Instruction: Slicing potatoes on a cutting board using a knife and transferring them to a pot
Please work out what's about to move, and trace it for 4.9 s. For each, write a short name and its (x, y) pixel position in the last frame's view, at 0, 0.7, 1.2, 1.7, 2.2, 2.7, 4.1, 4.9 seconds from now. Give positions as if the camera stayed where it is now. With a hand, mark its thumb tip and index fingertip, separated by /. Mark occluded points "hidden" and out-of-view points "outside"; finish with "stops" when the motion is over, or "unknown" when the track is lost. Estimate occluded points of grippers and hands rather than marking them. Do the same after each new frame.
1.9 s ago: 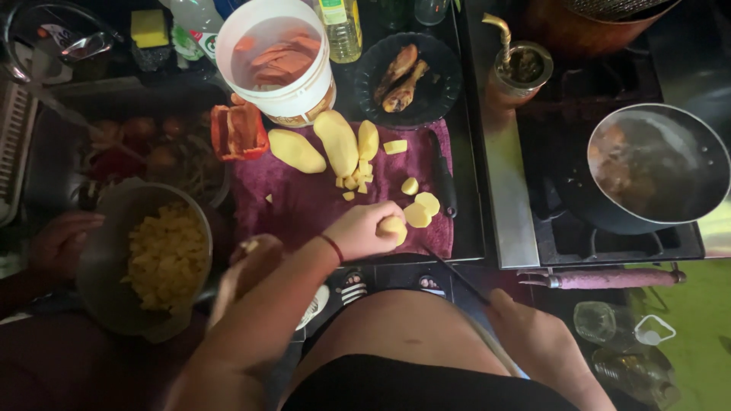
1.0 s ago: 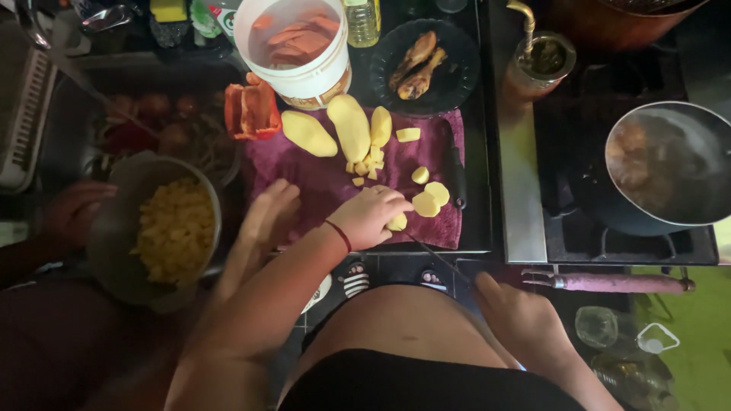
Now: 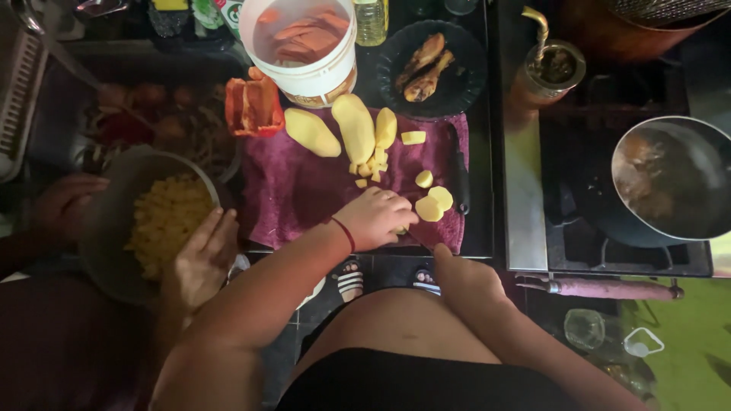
kitchen knife with dark handle: (427, 245) (439, 248) (412, 234) (410, 233) (411, 243) (419, 244) (434, 256) (479, 226)
peeled potato chunk: (400, 228) (386, 214) (385, 214) (385, 212) (384, 217) hidden (391, 230) hidden
left hand: (396, 241)/(409, 220) (397, 230)/(385, 199) (390, 224)/(377, 214) (385, 217)/(374, 219) (379, 221)/(368, 223) (394, 222)/(402, 221) (379, 241)/(392, 219) (209, 201)/(231, 181)
right hand: (452, 271)/(445, 268) (477, 285)/(469, 292) (447, 273)/(441, 271) (441, 264)/(435, 264) (436, 274)/(434, 259) (442, 276)/(437, 260) (453, 267)/(460, 274) (496, 276)/(499, 274)

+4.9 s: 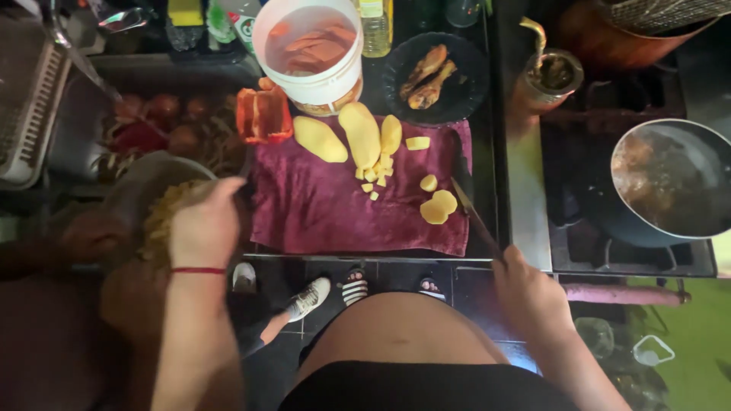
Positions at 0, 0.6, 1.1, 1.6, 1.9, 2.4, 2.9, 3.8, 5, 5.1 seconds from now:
kitchen knife with dark handle: (482, 228) (497, 240) (496, 266) (458, 269) (446, 253) (438, 252) (449, 264) (444, 242) (426, 235) (424, 235)
pair of round potato slices: (439, 207) (441, 209) (431, 225) (419, 233) (418, 234) (420, 233) (419, 238) (408, 219) stops
left hand: (221, 203)/(242, 183) (423, 205)/(451, 186) (430, 215)/(436, 218) (414, 237)/(423, 225) (414, 239)/(421, 224) (417, 236)/(421, 223) (416, 241)/(426, 228) (409, 233)/(404, 211) (409, 227)/(403, 226) (409, 226)/(405, 225)
right hand: (501, 277)/(503, 276) (513, 281)/(529, 286) (510, 310)/(528, 314) (497, 304)/(495, 310) (479, 278)/(470, 278) (462, 282)/(456, 280) (477, 287)/(470, 284) (467, 279)/(468, 281) (453, 277)/(449, 267) (450, 281)/(445, 271)

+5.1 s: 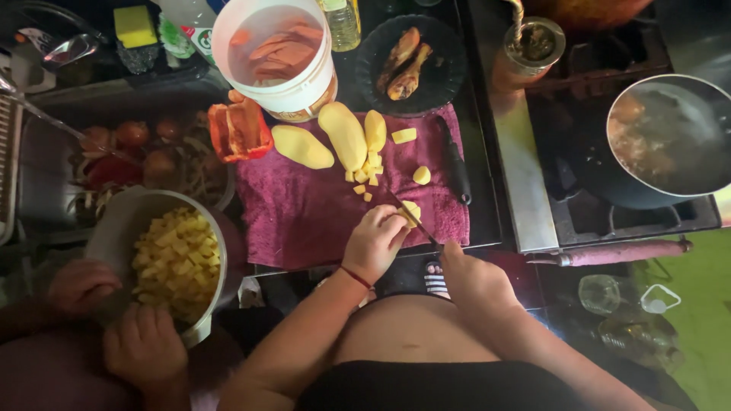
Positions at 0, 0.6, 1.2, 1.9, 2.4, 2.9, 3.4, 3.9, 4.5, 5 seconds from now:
kitchen knife with dark handle: (425, 231) (439, 237) (488, 252) (505, 224) (489, 221) (374, 243) (340, 267) (363, 260) (497, 268) (530, 251)
pair of round potato slices: (408, 213) (427, 209) hidden hidden hidden hidden hidden hidden hidden hidden
small rounded potato end: (421, 175) (421, 175) (421, 175) (421, 175) (421, 175) (421, 175) (421, 175) (421, 175) (422, 177) (431, 215)
left hand: (409, 225)/(404, 225) (417, 225)/(429, 217) (436, 220)/(429, 208) (424, 211)/(421, 213) (274, 214)/(274, 208) (252, 269)/(230, 244) (287, 265)/(288, 264) (174, 269)/(159, 252) (410, 191)/(417, 176) (423, 220)/(435, 210)
right hand: (458, 274)/(452, 264) (463, 264)/(457, 260) (538, 287)/(528, 275) (540, 250)/(553, 246) (507, 239)/(518, 235) (432, 264)/(415, 252) (366, 276)/(376, 252) (413, 293)/(416, 289) (521, 312)/(534, 315) (559, 309)/(561, 270)

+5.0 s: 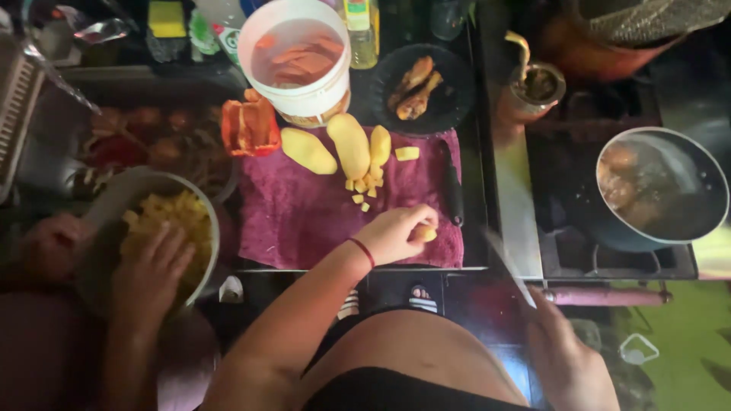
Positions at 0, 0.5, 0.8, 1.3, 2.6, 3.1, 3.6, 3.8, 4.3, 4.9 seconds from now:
kitchen knife with dark handle: (516, 277) (447, 261) (444, 256) (463, 270) (467, 271) (467, 255) (481, 258) (498, 270) (470, 268) (452, 245)
small rounded potato end: (425, 233) (415, 234) (415, 236) (415, 234) (419, 230) (244, 200) hidden hidden hidden hidden
small thick potato slice: (407, 153) (407, 153) (407, 153) (407, 153) (407, 153) (407, 153) (407, 153) (416, 153) (429, 230) (431, 232)
left hand: (418, 235)/(430, 227) (415, 235)/(414, 236) (403, 222)/(406, 220) (392, 214)/(386, 210) (415, 234)/(420, 231) (289, 208)/(285, 205) (409, 166)/(410, 146) (412, 153)/(414, 154) (425, 237)/(439, 224) (430, 238)/(436, 224)
right hand: (538, 337)/(544, 299) (509, 307)/(460, 267) (501, 300)/(455, 260) (519, 326)/(486, 277) (469, 280)/(472, 264) (520, 300)/(483, 284) (517, 331)/(506, 275) (528, 342)/(518, 292) (529, 332)/(493, 281) (505, 300)/(467, 253)

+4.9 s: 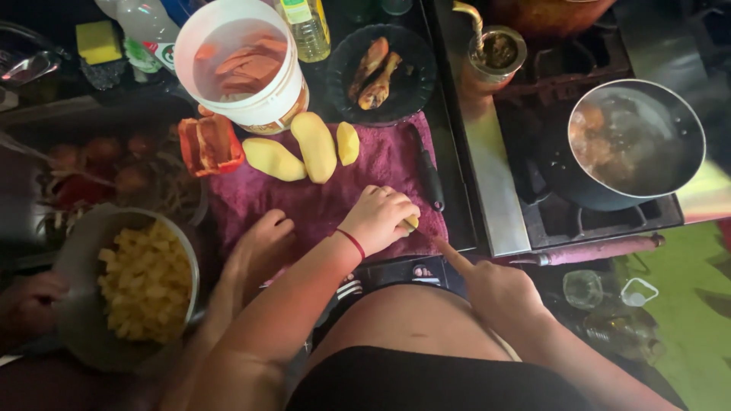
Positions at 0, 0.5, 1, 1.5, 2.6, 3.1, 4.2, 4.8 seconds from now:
kitchen knife with dark handle: (429, 236) (435, 241) (426, 234) (426, 243) (431, 242) (455, 252) (416, 222) (404, 212)
long peeled potato: (274, 159) (274, 159) (274, 159) (274, 159) (274, 159) (292, 167) (374, 225) (374, 224)
left hand: (408, 231)/(412, 216) (409, 237)/(390, 215) (398, 231)/(390, 223) (395, 227)/(417, 209) (165, 254)/(150, 236) (286, 155)/(287, 154) (366, 244)/(362, 219) (366, 242)/(360, 219)
right hand: (490, 283)/(445, 242) (495, 295)/(455, 246) (479, 284)/(443, 240) (487, 286)/(439, 244) (476, 293)/(458, 254) (509, 299)/(470, 270) (440, 261)/(445, 264) (432, 258)/(432, 257)

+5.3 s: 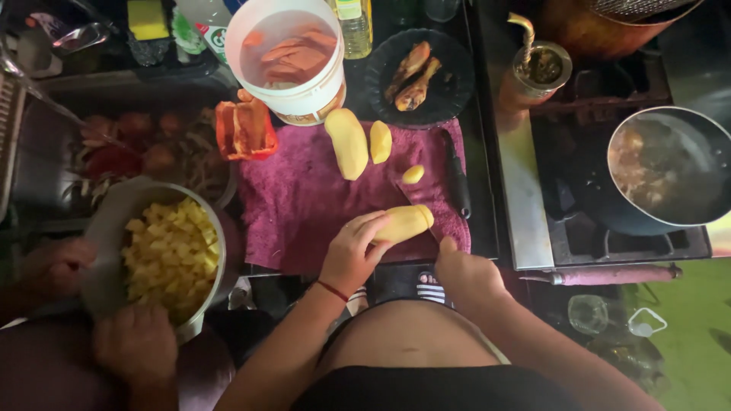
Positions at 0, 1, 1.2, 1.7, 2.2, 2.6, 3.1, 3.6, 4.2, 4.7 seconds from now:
kitchen knife with dark handle: (434, 233) (423, 218) (416, 216) (415, 228) (415, 220) (408, 229) (412, 229) (396, 229) (395, 229) (399, 242)
long peeled potato: (399, 224) (394, 225) (392, 226) (390, 224) (394, 226) (387, 227) (387, 229) (381, 230) stops
left hand: (393, 239)/(389, 216) (391, 239)/(386, 215) (391, 240)/(385, 216) (391, 240)/(386, 214) (389, 244)/(398, 207) (372, 239)/(374, 226) (375, 238)/(375, 227) (374, 239)/(371, 228) (371, 242)/(365, 230) (372, 243)/(363, 231)
right hand: (450, 262)/(447, 259) (446, 259)/(444, 261) (442, 264)/(441, 264) (435, 262)/(432, 263) (438, 264)/(436, 269) (433, 270)/(427, 271) (422, 262)/(431, 261) (423, 266)/(418, 266) (422, 266)/(419, 271) (422, 271)/(414, 272)

